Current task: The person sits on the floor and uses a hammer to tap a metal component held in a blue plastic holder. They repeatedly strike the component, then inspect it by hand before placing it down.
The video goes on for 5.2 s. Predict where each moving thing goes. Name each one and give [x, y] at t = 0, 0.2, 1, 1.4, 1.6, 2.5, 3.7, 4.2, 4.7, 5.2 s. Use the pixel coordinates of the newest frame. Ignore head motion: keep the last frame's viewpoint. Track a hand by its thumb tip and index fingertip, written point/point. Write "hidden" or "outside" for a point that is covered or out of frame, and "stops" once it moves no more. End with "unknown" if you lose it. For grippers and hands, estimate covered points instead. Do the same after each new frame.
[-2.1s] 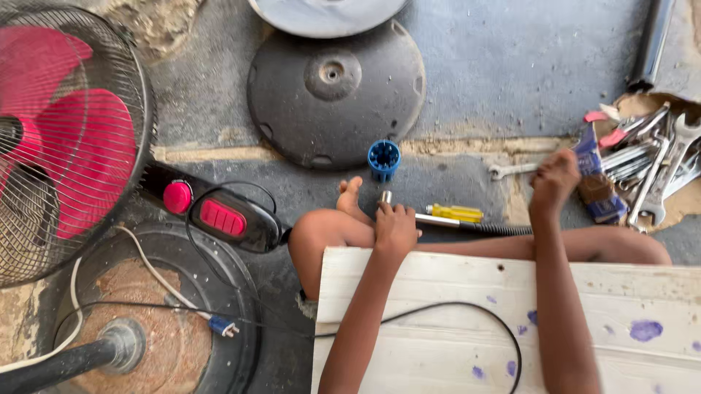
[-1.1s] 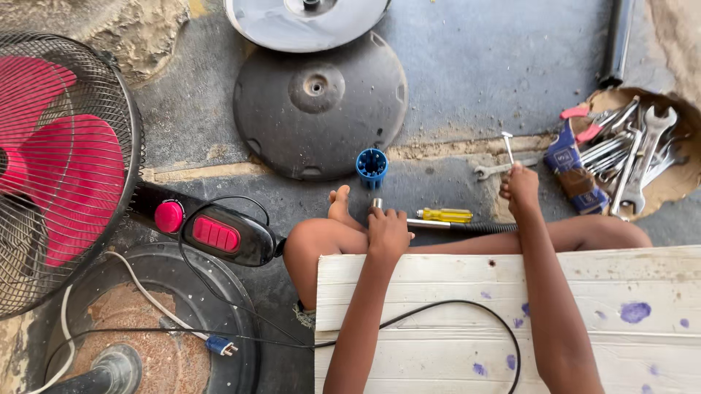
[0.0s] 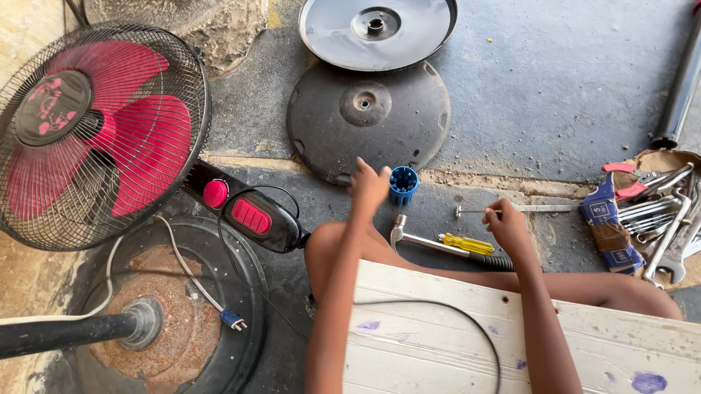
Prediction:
blue plastic cylindrical holder: [403, 185] [403, 185] [403, 185] [403, 185] [403, 185] [448, 171] [555, 87] [582, 83] [542, 119] [604, 195]
T-shaped metal bolt: [474, 211] [467, 220] [462, 225] [465, 224] [462, 223] [468, 222] [478, 199] [466, 198] [469, 217] [473, 213]
left hand: [387, 170]/[355, 159] [362, 150]/[326, 150] [316, 148]/[308, 164] [336, 136]/[325, 155] [401, 153]/[381, 141] [449, 187]/[459, 159] [562, 95]/[556, 77] [588, 98]/[587, 54] [554, 131]/[541, 86] [620, 217]/[604, 150]
right hand: [488, 210]/[491, 212] [481, 217]/[487, 217] [472, 216]/[479, 218] [477, 209]/[485, 212] [477, 205]/[486, 206] [476, 233]/[484, 212] [486, 211]/[490, 214] [481, 218]/[484, 223] [471, 223]/[475, 228] [435, 262]/[438, 254]

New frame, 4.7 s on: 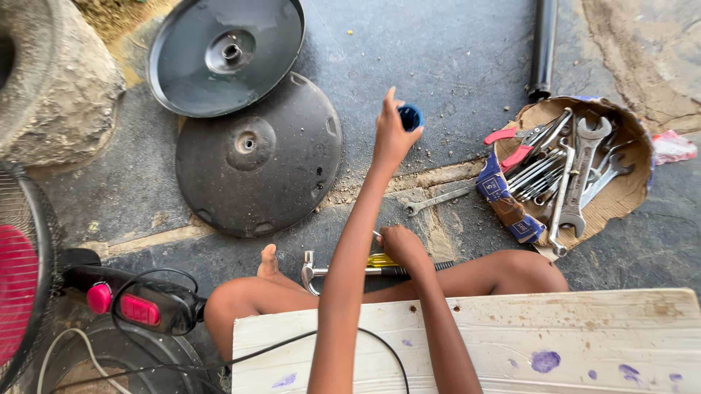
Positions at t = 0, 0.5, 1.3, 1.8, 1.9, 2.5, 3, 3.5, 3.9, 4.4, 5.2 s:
blue plastic cylindrical holder: [409, 118] [459, 206] [617, 304] [613, 288] [613, 287] [606, 287] [608, 278] [598, 293] stops
T-shaped metal bolt: [376, 233] [368, 237] [353, 244] [404, 245] [418, 247] [415, 245] [398, 240] [363, 248] [324, 283] [317, 289] [316, 283]
left hand: [422, 129]/[392, 88] [476, 228]/[441, 164] [656, 334]/[679, 267] [661, 320]/[649, 254] [659, 316]/[646, 257] [671, 321]/[653, 249] [672, 299]/[646, 258] [323, 270]/[321, 251] [290, 292]/[303, 260] [280, 293]/[295, 270] [283, 287]/[299, 259]
right hand: [377, 240]/[385, 242] [355, 289]/[356, 279] [369, 257]/[370, 273] [405, 276]/[404, 288] [414, 282]/[416, 291] [421, 276]/[420, 283] [409, 269]/[398, 276] [380, 264]/[367, 273] [350, 280]/[342, 297] [350, 288]/[341, 304] [339, 290]/[331, 302]

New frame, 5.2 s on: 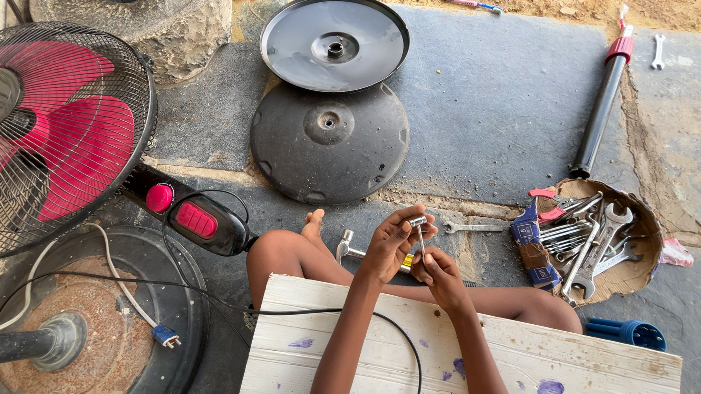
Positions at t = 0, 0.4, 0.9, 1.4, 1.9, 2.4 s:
right hand: [430, 254]/[416, 264] [424, 258]/[416, 261] [429, 253]/[422, 252] stops

